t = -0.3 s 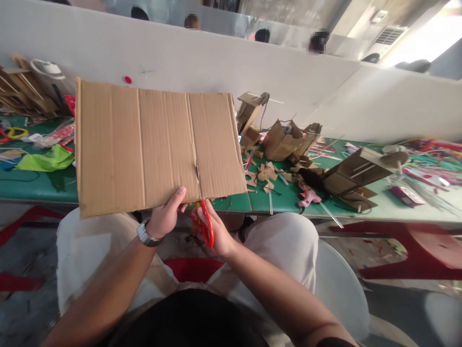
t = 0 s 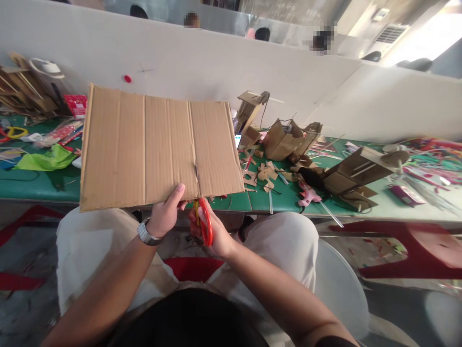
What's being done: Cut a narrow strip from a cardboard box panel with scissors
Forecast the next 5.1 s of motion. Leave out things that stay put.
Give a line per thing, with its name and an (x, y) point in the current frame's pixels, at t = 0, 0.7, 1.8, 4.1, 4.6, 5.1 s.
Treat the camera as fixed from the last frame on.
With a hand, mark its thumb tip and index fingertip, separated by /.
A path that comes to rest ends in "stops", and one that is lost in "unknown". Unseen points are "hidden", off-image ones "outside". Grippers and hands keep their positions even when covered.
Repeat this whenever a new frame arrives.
large creased cardboard panel: (162, 149) (170, 160) (162, 160) hidden hidden (217, 133)
scissors with red and yellow handles: (201, 207) (201, 209) (198, 211) (229, 199) (267, 176) (280, 182)
right hand: (197, 207)/(194, 209) (190, 210)/(192, 205) (190, 211)/(190, 204) (219, 198)/(221, 192) (261, 175)/(254, 177) (254, 180)/(266, 176)

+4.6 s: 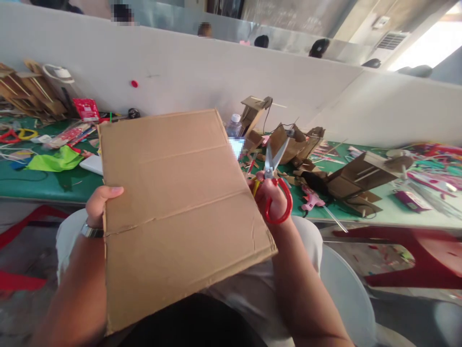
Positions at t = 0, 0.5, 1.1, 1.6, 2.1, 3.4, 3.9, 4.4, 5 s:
large creased cardboard panel: hidden (222, 137) (202, 126) (178, 120) (204, 155) (210, 154) (173, 135) (187, 149) (188, 150)
scissors with red and yellow handles: (271, 179) (285, 185) (236, 201) (201, 221) (242, 213) (251, 209) (204, 219) (203, 223) (205, 224)
right hand: (266, 178)/(258, 180) (259, 183)/(270, 179) (226, 209)/(226, 198) (187, 231)/(195, 224) (227, 204)/(232, 198) (233, 191)/(235, 197) (192, 226)/(194, 218) (197, 225)/(192, 225) (199, 222)/(193, 225)

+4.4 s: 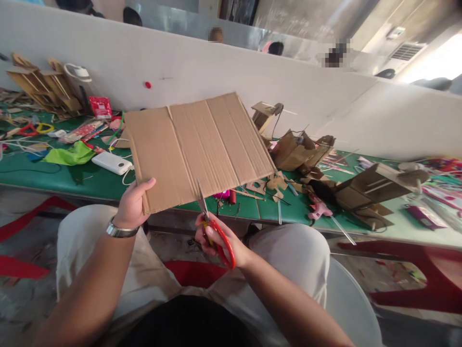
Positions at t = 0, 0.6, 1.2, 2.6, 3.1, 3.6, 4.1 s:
large creased cardboard panel: (198, 151) (199, 152) (199, 153) hidden (205, 155) (209, 153) (212, 152)
right hand: (206, 227)/(199, 226) (207, 223)/(200, 226) (204, 220)/(202, 228) (196, 227)/(199, 234) stops

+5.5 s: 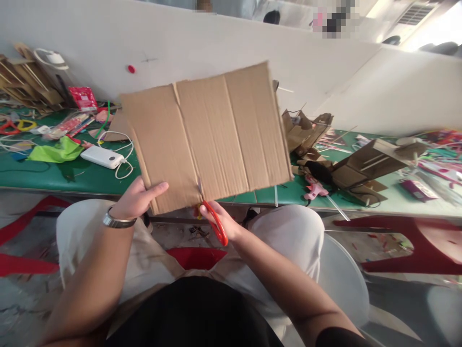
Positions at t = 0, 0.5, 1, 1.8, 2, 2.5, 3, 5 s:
large creased cardboard panel: (207, 137) (211, 137) (207, 137) (205, 133) (205, 131) (220, 138) (215, 131) (214, 142)
scissors with red and yellow handles: (209, 210) (209, 214) (206, 213) (206, 205) (206, 203) (213, 209) (211, 201) (210, 212)
left hand: (168, 184)/(170, 173) (170, 190)/(175, 174) (170, 192)/(173, 177) (167, 187)/(171, 177) (168, 185)/(171, 177) (177, 196)/(185, 181) (176, 193)/(182, 180) (156, 173)/(156, 165)
right hand: (196, 207)/(194, 214) (191, 209)/(189, 209) (187, 209)/(191, 210) (187, 210)/(203, 214) (189, 207)/(202, 210) (194, 203)/(194, 198) (193, 201)/(207, 211) (190, 222)/(190, 216)

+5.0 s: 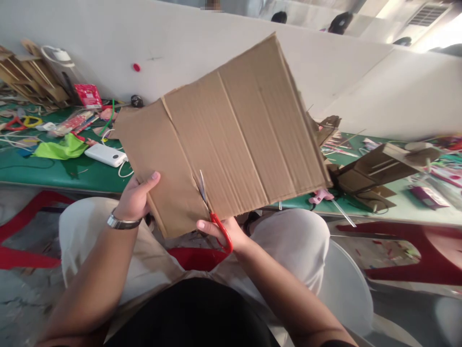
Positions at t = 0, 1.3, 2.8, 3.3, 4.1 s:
large creased cardboard panel: (219, 143) (195, 131) (210, 154) (209, 157) (218, 158)
scissors with red and yellow handles: (213, 214) (210, 205) (206, 211) (207, 207) (205, 223)
left hand: (160, 172)/(159, 165) (145, 164)/(143, 162) (159, 176)/(159, 164) (161, 181)/(159, 162) (160, 181)/(161, 165)
right hand: (193, 225)/(193, 217) (209, 219)/(202, 207) (200, 214)/(202, 222) (198, 213)/(201, 210) (193, 229)/(201, 233)

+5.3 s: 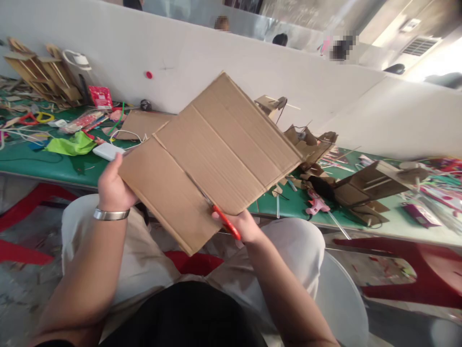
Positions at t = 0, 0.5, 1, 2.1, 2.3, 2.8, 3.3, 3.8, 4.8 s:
large creased cardboard panel: (208, 164) (208, 181) (207, 172) (177, 124) (166, 110) (167, 134) (158, 133) (184, 143) hidden
scissors with red and yellow handles: (219, 212) (239, 227) (250, 224) (254, 210) (245, 213) (208, 224) (209, 218) (210, 214) (223, 207)
left hand: (122, 150)/(139, 149) (168, 181)/(169, 180) (159, 180)/(161, 180) (142, 160)/(145, 155) (150, 161)/(151, 157) (179, 177)/(174, 174) (183, 180)/(183, 181) (185, 180)/(183, 180) unknown
right hand: (212, 215)/(213, 210) (233, 232)/(226, 220) (252, 239)/(234, 222) (266, 225)/(242, 210) (260, 231)/(232, 215) (209, 245)/(199, 225) (208, 221)/(199, 215) (209, 214)/(200, 213) (214, 209)/(212, 205)

